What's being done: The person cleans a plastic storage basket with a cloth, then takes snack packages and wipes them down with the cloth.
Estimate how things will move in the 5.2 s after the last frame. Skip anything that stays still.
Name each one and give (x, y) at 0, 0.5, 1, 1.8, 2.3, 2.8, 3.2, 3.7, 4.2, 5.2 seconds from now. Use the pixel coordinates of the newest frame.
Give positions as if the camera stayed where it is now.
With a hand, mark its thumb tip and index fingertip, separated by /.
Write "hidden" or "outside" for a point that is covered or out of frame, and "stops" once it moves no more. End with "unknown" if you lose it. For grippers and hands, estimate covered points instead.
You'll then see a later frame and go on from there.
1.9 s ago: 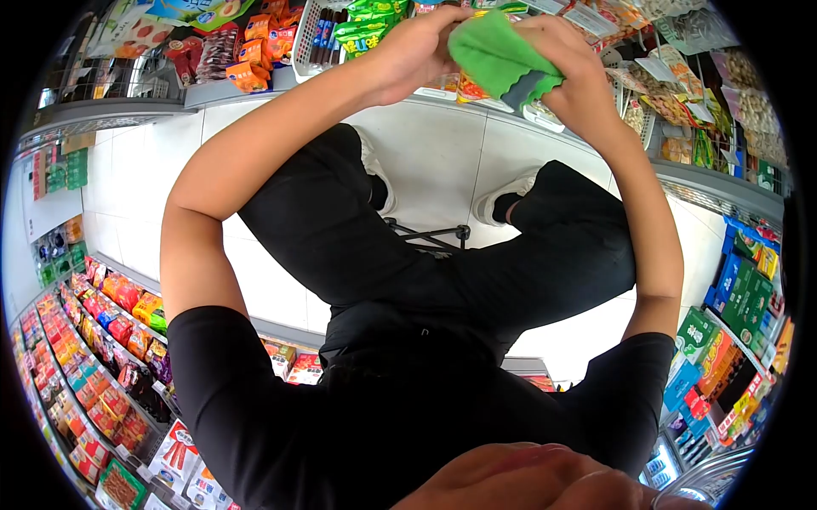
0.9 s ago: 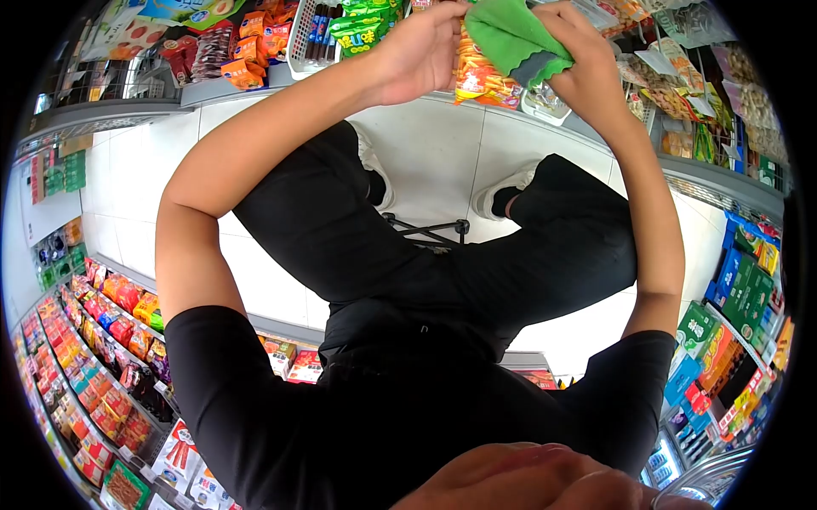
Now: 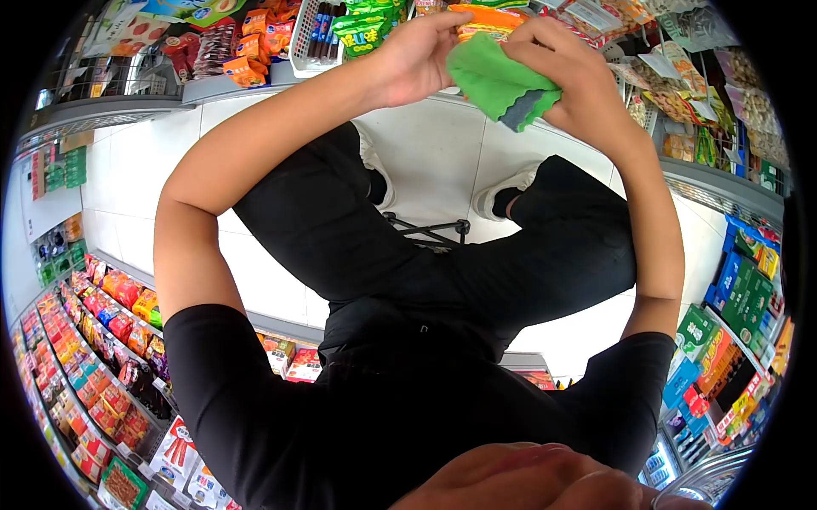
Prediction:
green and gray cleaning cloth: (499, 82) (490, 93) (508, 57) (536, 44) (549, 75) (505, 87) (476, 94) (535, 84) (558, 148) (513, 131)
strip of orange snack packets: (485, 31) (482, 27) (471, 14) (452, 15) (431, 4) outside (441, 1) outside (431, 91) (453, 149)
left hand: (469, 18)/(493, 26) (477, 11)/(503, 12) outside outside outside outside outside outside (425, 73)/(407, 72) (508, 59)/(509, 110)
right hand: (522, 87)/(508, 51) (518, 94)/(503, 61) (532, 63)/(520, 28) (552, 22)/(540, 27) (546, 72)/(526, 38) (511, 95)/(492, 63) (491, 107)/(479, 82) (553, 93)/(551, 75) (565, 151)/(570, 126) (524, 145)/(502, 117)

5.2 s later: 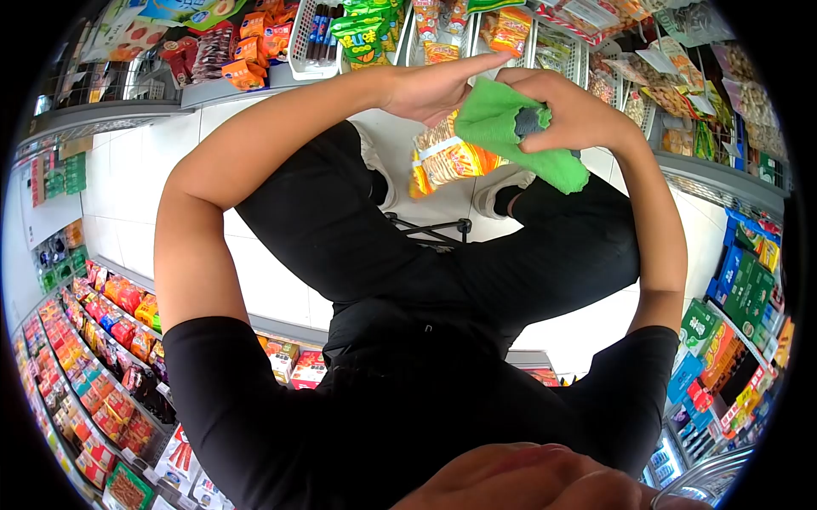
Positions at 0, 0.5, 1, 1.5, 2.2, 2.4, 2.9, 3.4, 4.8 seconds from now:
green and gray cleaning cloth: (514, 129) (541, 64) (553, 50) (512, 43) (505, 53) (533, 42) (519, 41) (504, 64) (526, 53)
strip of orange snack packets: (454, 148) (481, 110) (482, 101) (476, 100) (477, 101) (482, 84) (481, 89) (477, 82) (483, 58)
left hand: (508, 58)/(509, 108) (503, 51)/(517, 114) (503, 100)/(506, 91) (497, 93)/(501, 83) (496, 72)/(502, 65) (501, 70)/(507, 61) (475, 21)/(508, 47) (476, 13)/(506, 37) outside/(512, 27)
right hand: (526, 142)/(503, 115) (544, 71)/(541, 43) (555, 49)/(554, 20) (532, 65)/(521, 33) (525, 67)/(510, 31) (544, 53)/(535, 16) (541, 62)/(529, 28) (529, 77)/(511, 47) (520, 48)/(515, 29)

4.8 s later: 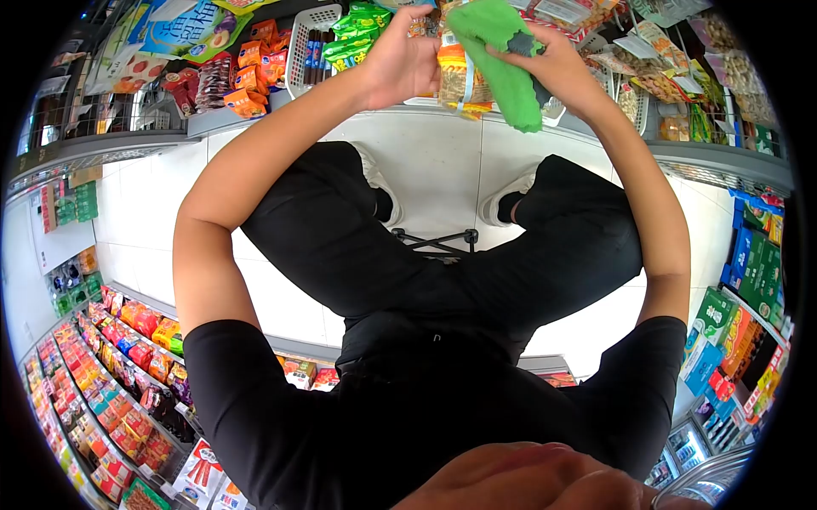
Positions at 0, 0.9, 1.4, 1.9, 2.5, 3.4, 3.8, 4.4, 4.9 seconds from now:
green and gray cleaning cloth: (503, 59) (509, 50) (492, 55) (479, 78) (485, 74) (489, 74) (489, 72) (521, 52) (499, 44)
strip of orange snack packets: (462, 70) (465, 85) (462, 95) (462, 93) (459, 68) (458, 94) (443, 71) (456, 84) (464, 97)
left hand: (435, 10)/(487, 35) (459, 60)/(478, 56) (436, 22)/(472, 38) (441, 24)/(469, 40) (429, 10)/(477, 24) (425, 11)/(475, 28) (426, 12)/(471, 29) (455, 52)/(491, 63) (458, 62)/(484, 58)
right hand: (496, 55)/(490, 37) (518, 56)/(507, 21) (516, 69)/(496, 35) (507, 89)/(479, 56) (509, 82)/(486, 52) (508, 84)/(477, 50) (500, 82)/(473, 51) (507, 41)/(503, 28) (504, 55)/(492, 20)

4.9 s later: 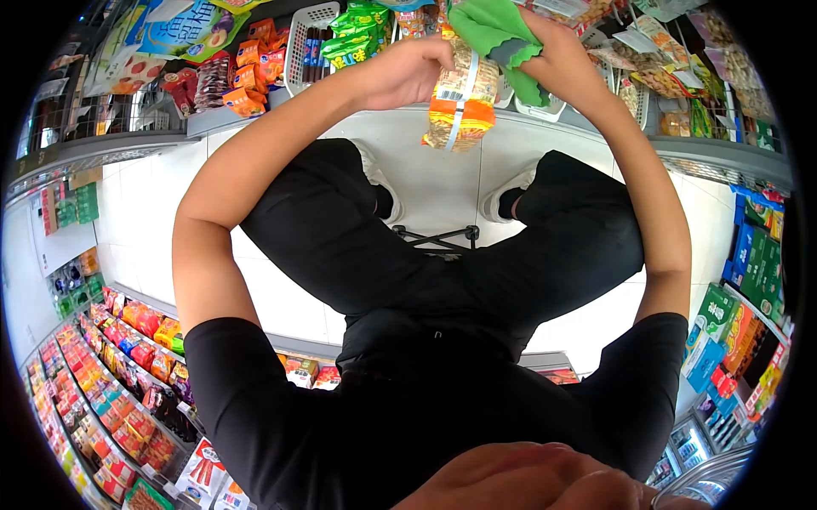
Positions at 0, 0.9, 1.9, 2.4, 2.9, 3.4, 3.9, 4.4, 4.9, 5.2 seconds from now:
green and gray cleaning cloth: (498, 38) (476, 65) (484, 49) (452, 35) (451, 104) (471, 119) (576, 111) (534, 97) stops
strip of orange snack packets: (463, 92) (452, 77) (456, 68) (468, 74) (448, 40) (447, 45) (431, 50) (437, 66) (467, 107) (472, 101)
left hand: (457, 57)/(483, 53) (424, 11)/(481, 27) (449, 30)/(472, 37) (453, 36)/(470, 41) (446, 38)/(458, 36) (429, 21)/(449, 19) (416, 32)/(427, 23) (430, 57)/(440, 47) (457, 101)/(482, 88) (454, 111)/(483, 94)
right hand: (503, 49)/(490, 14) (512, 75)/(483, 40) (503, 43)/(499, 19) (506, 47)/(494, 10) (495, 108)/(474, 84) (504, 118)/(478, 99) (561, 106)/(562, 98) (547, 74)/(554, 72) (512, 37)/(497, 63) (496, 60)/(485, 55)

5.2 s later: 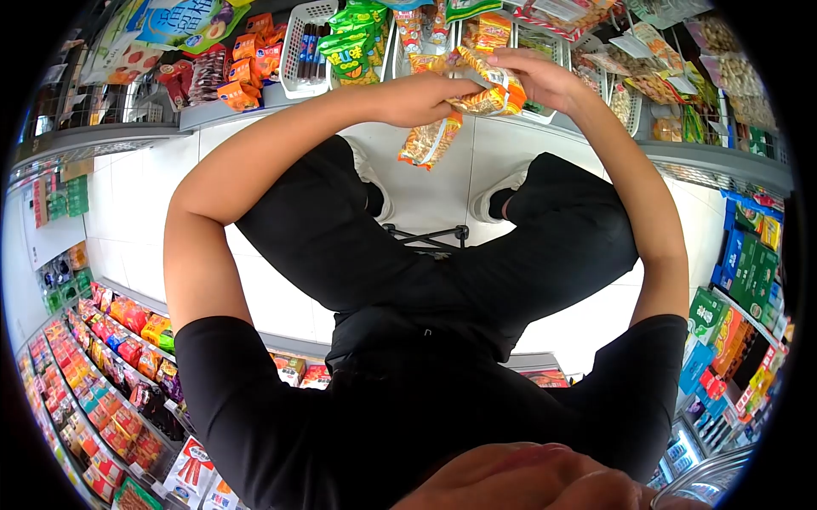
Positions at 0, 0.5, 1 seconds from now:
strip of orange snack packets: (467, 99) (483, 82) (472, 57)
left hand: (449, 109)/(478, 93) (452, 129)/(466, 98) (447, 56)/(458, 57)
right hand: (493, 60)/(482, 55) (500, 67)/(477, 32) (510, 69)/(491, 49)

